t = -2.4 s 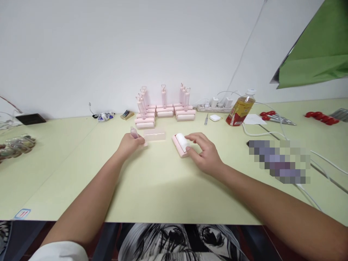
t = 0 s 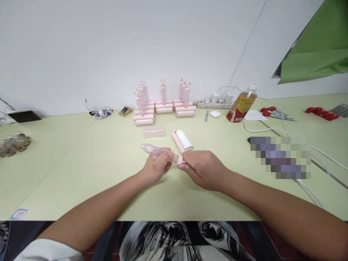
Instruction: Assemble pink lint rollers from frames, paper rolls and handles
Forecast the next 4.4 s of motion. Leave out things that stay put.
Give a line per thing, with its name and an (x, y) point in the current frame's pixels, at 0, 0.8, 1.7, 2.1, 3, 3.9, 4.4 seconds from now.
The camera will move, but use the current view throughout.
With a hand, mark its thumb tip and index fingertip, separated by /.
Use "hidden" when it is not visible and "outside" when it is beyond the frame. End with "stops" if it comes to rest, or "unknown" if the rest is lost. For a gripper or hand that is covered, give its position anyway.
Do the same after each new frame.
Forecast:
pink lint roller head with white roll: (182, 141) (182, 141) (182, 141) (179, 142) (192, 139) (188, 149) (186, 151)
clear pink roller handle: (158, 152) (158, 154) (158, 155) (151, 144) (171, 150) (174, 155) (174, 157)
left hand: (174, 153)/(165, 164) (174, 152)/(165, 165) (173, 155)/(168, 168) (163, 146)/(162, 146) (169, 152)/(176, 146) (176, 160)/(178, 154) (177, 161)/(177, 156)
right hand: (180, 165)/(187, 170) (180, 166)/(187, 173) (179, 162)/(188, 174) (182, 148)/(183, 152) (193, 146)/(189, 134) (188, 153)/(183, 140) (185, 153)/(181, 138)

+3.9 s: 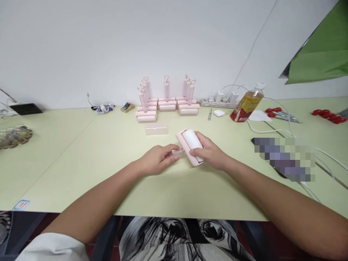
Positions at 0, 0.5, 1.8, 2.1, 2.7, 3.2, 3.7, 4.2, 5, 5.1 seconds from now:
pink lint roller head with white roll: (191, 147) (189, 148) (182, 139) (180, 142) (180, 143) (192, 126) (186, 113) stops
clear pink roller handle: (176, 152) (177, 155) (201, 162) (200, 164) (196, 165) (203, 137) (193, 110) (193, 100) stops
pink heart-loop handle cap: hidden hidden (205, 179) (204, 180) (198, 184) (207, 147) (196, 104) (195, 89) hidden hidden
translucent roller cover: (157, 130) (157, 130) (158, 130) (160, 127) (177, 139) (191, 124) (185, 116) (186, 117) hidden hidden
left hand: (178, 157)/(180, 152) (180, 158)/(179, 154) (153, 136)/(153, 126) (158, 129)/(158, 127) (170, 144)/(171, 137) (162, 132)/(162, 131) (166, 136)/(166, 135) (167, 138)/(167, 136) (170, 143)/(171, 141) (171, 144)/(171, 141)
right hand: (191, 151)/(186, 138) (188, 151)/(184, 136) (184, 145)/(185, 152) (181, 148)/(183, 155) (180, 148)/(182, 156) (194, 127)/(192, 132) (195, 113)/(192, 113) (187, 116)/(186, 115) (161, 90)/(164, 90) (161, 90)/(163, 91)

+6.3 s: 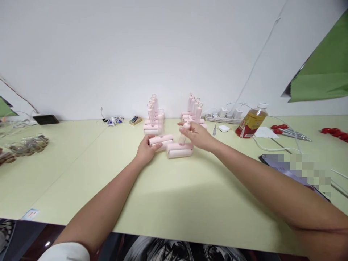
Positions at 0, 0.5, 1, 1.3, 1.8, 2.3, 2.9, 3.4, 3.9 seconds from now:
pink lint roller frame: (162, 139) (166, 143) (172, 154) (184, 167) (191, 158) (189, 164) (175, 153) (182, 168) (184, 169)
clear pink roller handle: hidden (170, 128) (181, 141) (205, 158) (215, 162) (207, 164) (185, 170) (184, 189) (181, 188)
pink heart-loop handle cap: hidden (174, 113) (194, 125) (222, 154) (240, 165) (228, 161) (193, 189) (181, 214) (175, 212)
translucent roller cover: (160, 146) (165, 151) (168, 164) (177, 172) (177, 157) (167, 145) (169, 145) stops
white paper roll: hidden hidden hidden (177, 170) (182, 157) (179, 162) (169, 145) (179, 157) (181, 156)
pink lint roller with heart handle: (180, 150) (197, 140) (200, 141) stops
left hand: (162, 144)/(156, 138) (164, 145)/(155, 134) (166, 152)/(164, 136) (178, 158)/(169, 140) (178, 155)/(179, 150) (162, 148)/(164, 140) (172, 149)/(171, 144) (179, 161)/(177, 157) (180, 157)/(179, 155)
right hand: (178, 128)/(177, 126) (193, 119)/(197, 128) (202, 132)/(202, 132) (187, 158)/(186, 162) (199, 157)/(196, 154) (193, 160)/(191, 159) (192, 168)/(187, 154) (190, 166)/(195, 158) (189, 160)/(199, 159)

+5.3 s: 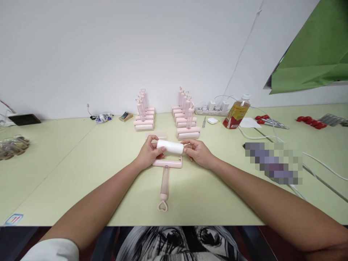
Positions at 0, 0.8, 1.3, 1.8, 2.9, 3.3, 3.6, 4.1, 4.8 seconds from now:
pink lint roller frame: (167, 164) (167, 164) (167, 164) (167, 164) (167, 164) (167, 164) (167, 164) (156, 162) (162, 153)
clear pink roller handle: (165, 181) (165, 181) (165, 181) (165, 181) (165, 181) (165, 181) (165, 181) (163, 181) (172, 154)
pink heart-loop handle cap: (163, 204) (163, 204) (163, 204) (163, 204) (163, 204) (163, 204) (163, 204) (173, 197) hidden
white paper roll: (170, 147) (172, 144) (180, 141) (171, 142) (136, 134) (138, 133) stops
round pink end cap: (184, 149) (180, 153) (180, 153) (180, 153) (161, 153) (155, 151) (156, 151) stops
round pink end cap: (155, 144) (156, 146) (154, 149) hidden hidden hidden (151, 149) stops
left hand: (167, 148)/(158, 142) (166, 149)/(155, 146) (162, 155)/(158, 149) (166, 151)/(167, 138) (138, 130)/(130, 124) (140, 131)/(139, 125) (141, 132)/(141, 133) (164, 165)/(156, 166) (164, 146)/(164, 145)
right hand: (183, 151)/(181, 147) (181, 145)/(182, 148) (189, 139)/(189, 142) (183, 147)/(182, 146) (164, 154)/(167, 158) (147, 158)/(158, 157) (141, 156)/(153, 154) (174, 151)/(172, 145) (179, 163)/(176, 158)

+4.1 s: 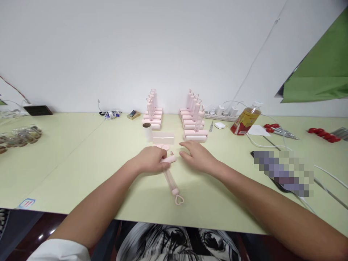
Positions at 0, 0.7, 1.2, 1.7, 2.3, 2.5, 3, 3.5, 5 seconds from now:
pink lint roller frame: (165, 160) (171, 152) (168, 152) (158, 137) (167, 149) (167, 146) stops
clear pink roller handle: (170, 180) (180, 154) (179, 153) (153, 161) (151, 170) (152, 165) (175, 158) (175, 163) (171, 155)
pink heart-loop handle cap: (178, 197) hidden hidden hidden hidden hidden (189, 161) (183, 164) (182, 163)
left hand: (170, 164)/(162, 165) (173, 146)/(172, 145) (168, 144)/(172, 146) (158, 136)/(156, 137) (164, 146)/(166, 146) (162, 143)/(165, 143) (173, 162)/(171, 159) (182, 168)/(176, 166) (175, 161)/(173, 149)
right hand: (181, 152)/(179, 146) (186, 164)/(182, 159) (186, 163)/(183, 159) (158, 168)/(159, 166) (156, 175)/(159, 172) (156, 171)/(159, 169) (183, 162)/(186, 166) (183, 161)/(189, 172) (183, 162)/(183, 165)

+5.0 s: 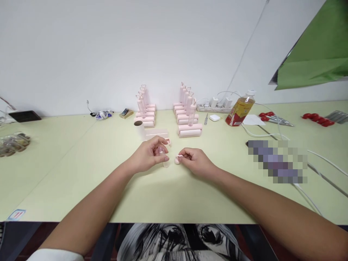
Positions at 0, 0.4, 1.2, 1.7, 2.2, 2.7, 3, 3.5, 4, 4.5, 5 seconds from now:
clear pink roller handle: (163, 153) (168, 158) (139, 139) stops
pink lint roller with heart handle: (190, 130) (190, 130) (190, 130) (190, 130) (190, 130) (190, 130) (188, 130) (188, 138) (225, 119) (217, 124) (210, 128)
translucent roller cover: hidden hidden hidden hidden hidden hidden (187, 133) (187, 141) (194, 121) (185, 134) (182, 133)
left hand: (169, 159)/(167, 146) (172, 169)/(174, 162) (146, 146)/(143, 143) (141, 142)/(136, 136) (134, 128)/(130, 129) (136, 127)/(134, 130) (157, 143)/(156, 145) (181, 154)/(177, 152) (197, 132)/(193, 120) (181, 140)/(179, 126) (179, 139)/(176, 123)
right hand: (178, 159)/(178, 161) (175, 163)/(172, 164) (176, 164)/(173, 161) (192, 143)/(191, 146) (220, 134)/(230, 127) (210, 127)/(220, 114) (191, 129)/(193, 120) (193, 131)/(193, 125) (237, 114)/(231, 116) (225, 118)/(220, 120) (218, 122)/(215, 125)

